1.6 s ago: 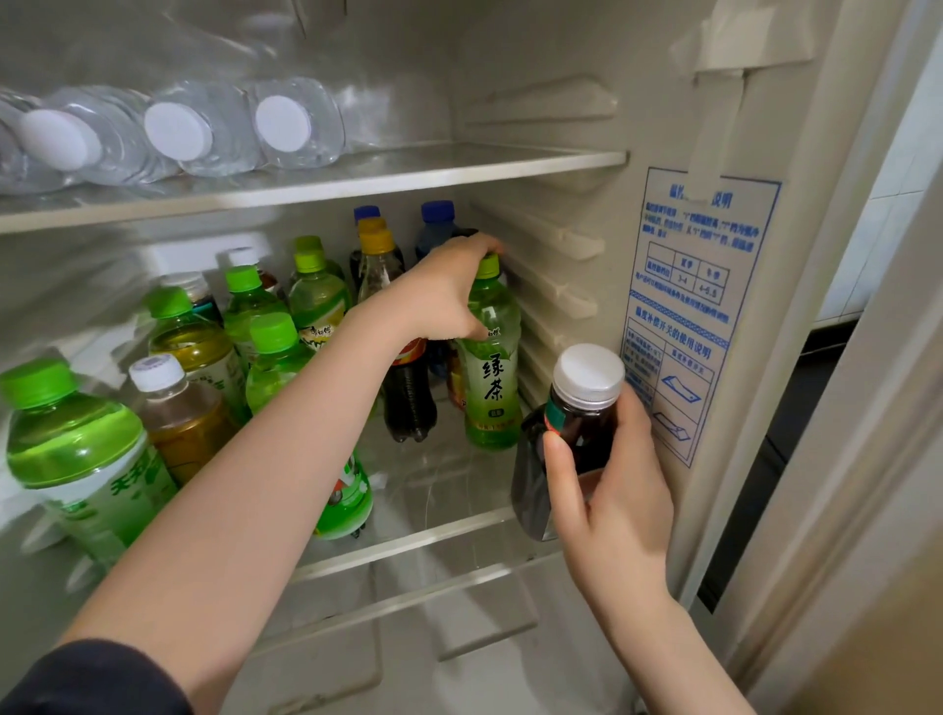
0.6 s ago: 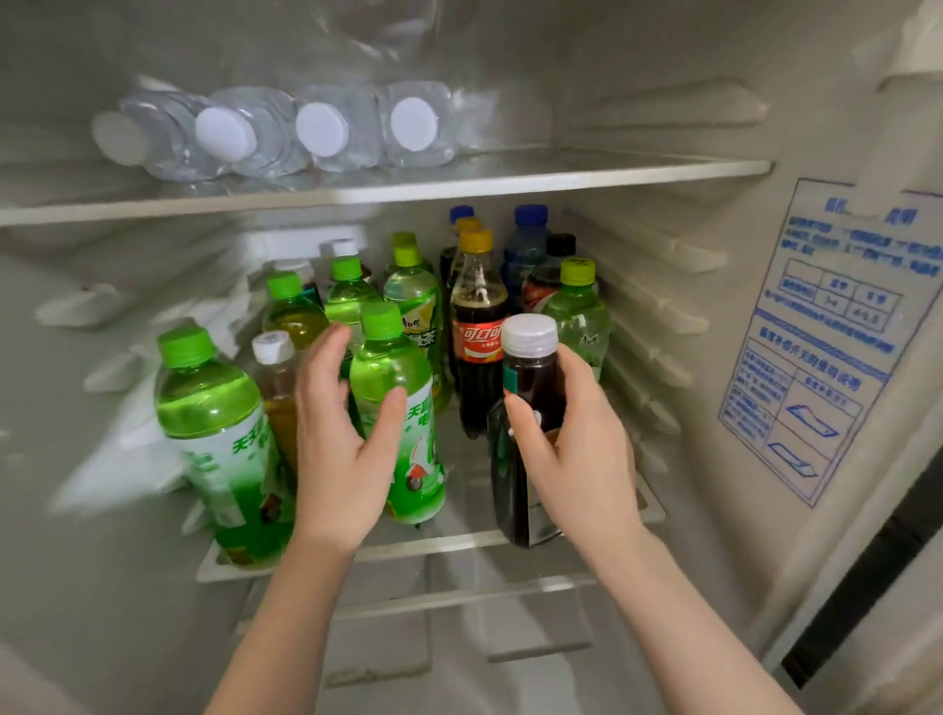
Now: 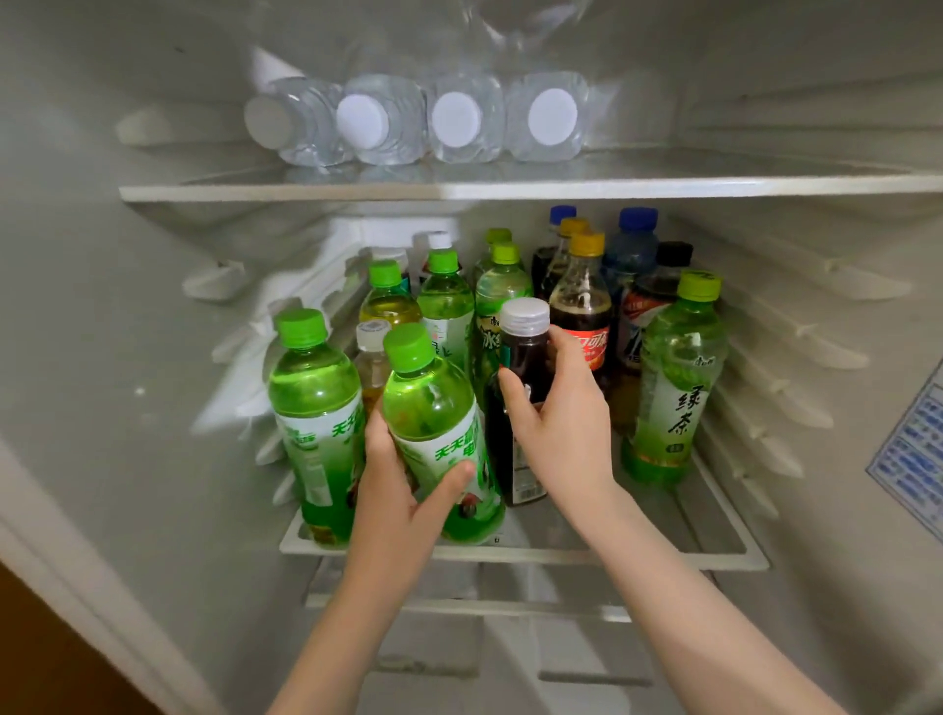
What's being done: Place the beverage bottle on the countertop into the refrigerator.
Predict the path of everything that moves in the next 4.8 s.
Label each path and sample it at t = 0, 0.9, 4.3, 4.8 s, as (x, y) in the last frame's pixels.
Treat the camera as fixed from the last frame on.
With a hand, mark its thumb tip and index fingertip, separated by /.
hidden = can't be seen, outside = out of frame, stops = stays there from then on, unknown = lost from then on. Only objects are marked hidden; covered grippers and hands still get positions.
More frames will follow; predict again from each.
dark tea bottle with white cap and floral label: (520, 402) (505, 381) stops
green tea bottle with green cap and white-green label: (439, 432) (480, 424) (557, 422) (562, 423)
green tea bottle with green cap and white-green label: (446, 305) (446, 305) (446, 305) (444, 327)
left hand: (474, 459)/(415, 382) (498, 485)/(448, 371) unknown
right hand: (504, 371)/(540, 321) (555, 350)/(544, 333) (548, 335)/(551, 300) (567, 327)/(572, 296)

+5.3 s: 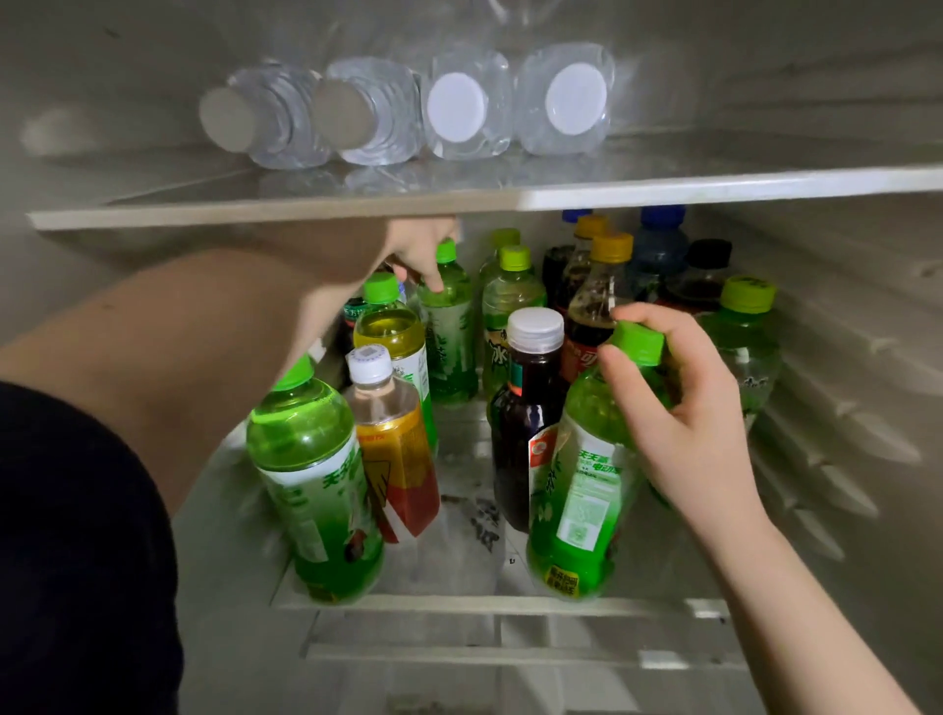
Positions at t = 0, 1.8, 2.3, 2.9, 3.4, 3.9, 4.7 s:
green tea bottle with green cap and white-green label: (594, 461) (582, 478) stops
green tea bottle with green cap and white-green label: (449, 324) (450, 338) (440, 305) stops
yellowish green tea bottle with green cap: (395, 342) (395, 342) (395, 342) (426, 365) (441, 372) (437, 367) (436, 355)
left hand: (441, 282)/(450, 237) (438, 286)/(429, 265) (432, 302)/(428, 281) (444, 288)/(418, 287) (454, 324)/(434, 285) (441, 338)/(443, 284) (444, 327)/(443, 277)
right hand: (605, 352)/(610, 316) (567, 367)/(567, 328) (564, 371)/(560, 328) stops

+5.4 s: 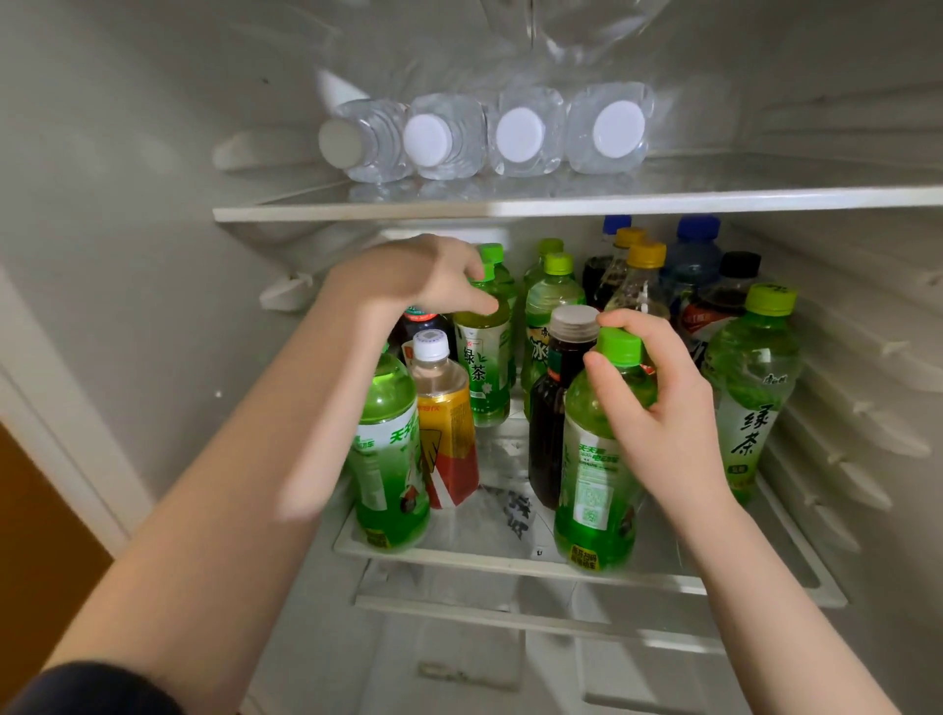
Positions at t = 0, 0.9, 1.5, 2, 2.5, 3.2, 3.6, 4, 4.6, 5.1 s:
green tea bottle with green cap and white-green label: (603, 451) (606, 453) (600, 452) (593, 448) (588, 450) (585, 451) (583, 449) (582, 448) (584, 452) (589, 452)
green tea bottle with green cap and white-green label: (386, 450) (386, 450) (387, 437) (422, 397) (449, 382) (465, 373) (471, 366) (467, 364) (456, 366) (392, 376)
yellowish green tea bottle with green cap: (483, 342) (472, 274) stops
yellow and red drink bottle with white cap: (443, 420) (511, 459) (513, 455) stops
left hand: (494, 301)/(479, 275) (530, 394)/(534, 365) (416, 381)/(404, 307) (439, 371)/(410, 307) (490, 421)/(449, 374) (493, 436)/(459, 383) (500, 424)/(470, 380) (498, 425)/(470, 382) (498, 424)/(467, 375) (538, 482)/(487, 398)

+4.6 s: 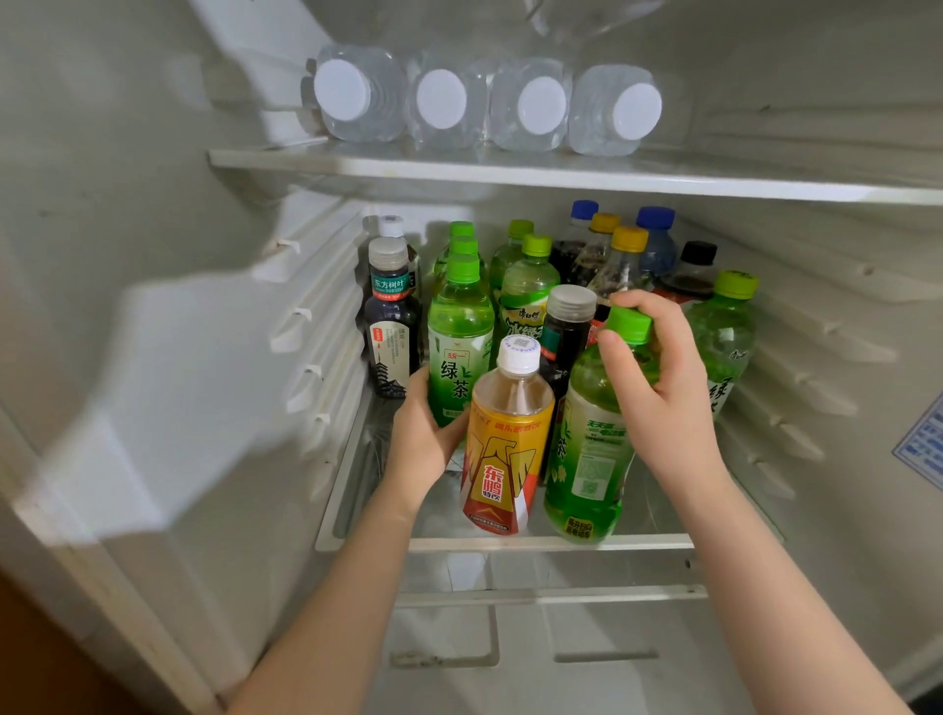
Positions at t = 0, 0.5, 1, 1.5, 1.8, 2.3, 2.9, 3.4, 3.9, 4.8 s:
dark tea bottle with white cap and floral label: (561, 357) (561, 357) (561, 357) (561, 357) (561, 357) (561, 357) (561, 357) (559, 393) (558, 409) (546, 382)
green tea bottle with green cap and white-green label: (601, 427) (603, 427) (520, 425) (493, 415) (481, 405) (463, 391) stops
green tea bottle with green cap and white-green label: (460, 346) (459, 279) stops
yellow and red drink bottle with white cap: (507, 436) (508, 433) (398, 431) (392, 432) (385, 428) stops
left hand: (479, 406)/(442, 358) (543, 461)/(483, 379) (438, 450)/(353, 380) (431, 451)/(348, 382) (429, 445)/(336, 384) (425, 448)/(336, 382) (421, 448)/(335, 386) stops
right hand: (606, 332)/(609, 295) (609, 336)/(616, 292) (512, 334)/(511, 295) (478, 454)/(534, 380) (447, 467)/(501, 414) (444, 455)/(480, 387) (486, 452)/(511, 404) (531, 411)/(588, 373) (537, 320)/(592, 281) (556, 311)/(520, 273)

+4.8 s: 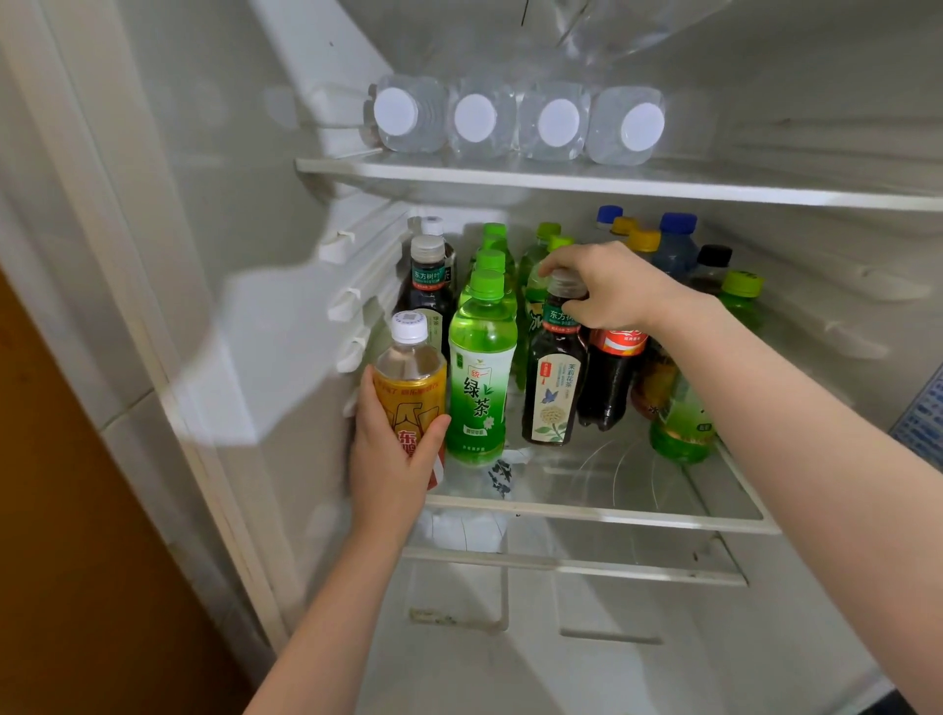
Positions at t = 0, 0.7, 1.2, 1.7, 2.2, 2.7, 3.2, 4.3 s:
dark tea bottle with white cap and floral label: (556, 364) (553, 353) (589, 339) stops
yellow and red drink bottle with white cap: (411, 400) (409, 400) (412, 408) (565, 440) (613, 413) (630, 410) (632, 409) (628, 398)
left hand: (446, 415)/(373, 361) (444, 414)/(370, 362) (444, 419)/(374, 366) (598, 469)/(535, 391) (630, 462)/(573, 380) (637, 465)/(598, 402) (629, 472)/(588, 422) (437, 260)/(457, 244)
right hand: (571, 304)/(540, 269) (573, 293)/(543, 260) (611, 299)/(602, 268) (638, 413)/(627, 402) (703, 511)/(698, 506) (703, 509)/(689, 509) (649, 480)/(665, 459) (652, 482)/(661, 461)

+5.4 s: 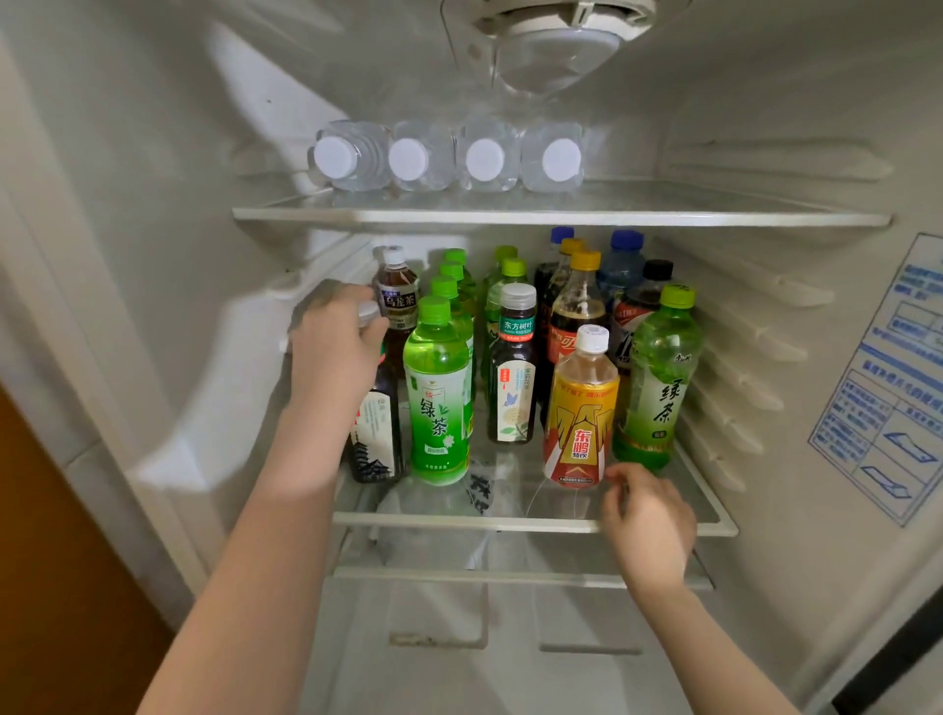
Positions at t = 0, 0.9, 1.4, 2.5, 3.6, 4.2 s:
dark tea bottle with white cap and pagoda label: (374, 401) (517, 442) (522, 407) (512, 395) (515, 395) (507, 386)
left hand: (376, 315)/(370, 294) (539, 351)/(520, 313) (560, 375)/(506, 303) (528, 456)/(477, 390) (521, 490)/(476, 423) (507, 429)/(511, 397)
right hand: (618, 491)/(609, 480) (618, 510)/(610, 507) (611, 501)/(607, 490) (562, 461)/(599, 421) stops

